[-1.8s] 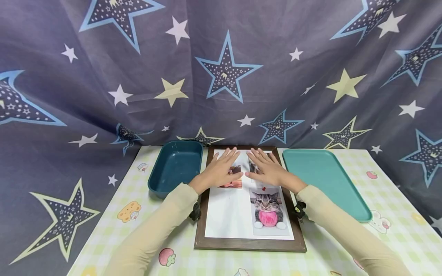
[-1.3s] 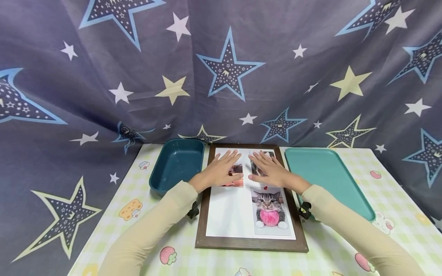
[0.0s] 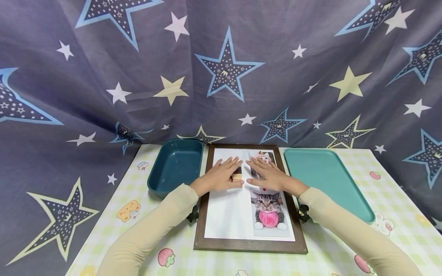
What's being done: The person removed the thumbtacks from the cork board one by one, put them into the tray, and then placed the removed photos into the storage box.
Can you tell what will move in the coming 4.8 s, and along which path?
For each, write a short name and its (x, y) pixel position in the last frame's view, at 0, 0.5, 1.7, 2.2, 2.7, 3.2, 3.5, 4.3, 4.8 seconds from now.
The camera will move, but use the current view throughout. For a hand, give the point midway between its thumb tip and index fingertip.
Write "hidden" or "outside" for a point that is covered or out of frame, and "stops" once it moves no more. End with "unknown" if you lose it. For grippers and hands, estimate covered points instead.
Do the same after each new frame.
right hand: (242, 169) (240, 167) (230, 143) (229, 145) (229, 153) (227, 158) (226, 160) stops

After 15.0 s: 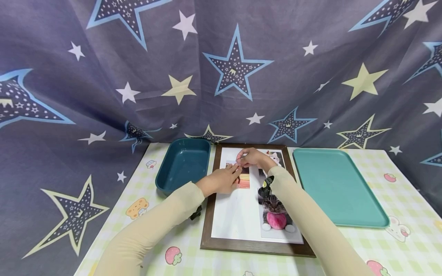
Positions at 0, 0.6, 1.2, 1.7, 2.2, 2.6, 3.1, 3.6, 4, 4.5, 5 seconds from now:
small red thumbtack: (238, 161) (237, 160) (238, 160) (238, 160) (238, 159) (238, 158) (238, 157) (240, 153) (248, 149) (266, 145) (294, 138)
right hand: (232, 161) (232, 160) (232, 159) (232, 159) (232, 159) (232, 159) (233, 157) (235, 153) (242, 148) (260, 144) (287, 137)

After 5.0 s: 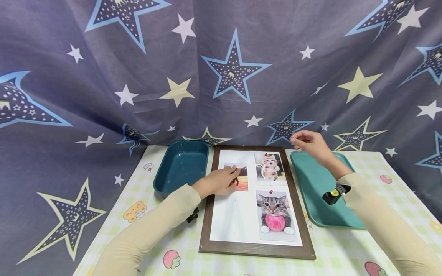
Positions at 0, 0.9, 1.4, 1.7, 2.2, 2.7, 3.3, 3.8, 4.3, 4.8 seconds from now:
small red thumbtack: (291, 140) (320, 145) (321, 150) (321, 152) (319, 155) (315, 156) (313, 157) (313, 159) stops
right hand: (285, 139) (313, 143) (315, 148) (314, 151) (311, 153) (307, 155) (305, 157) stops

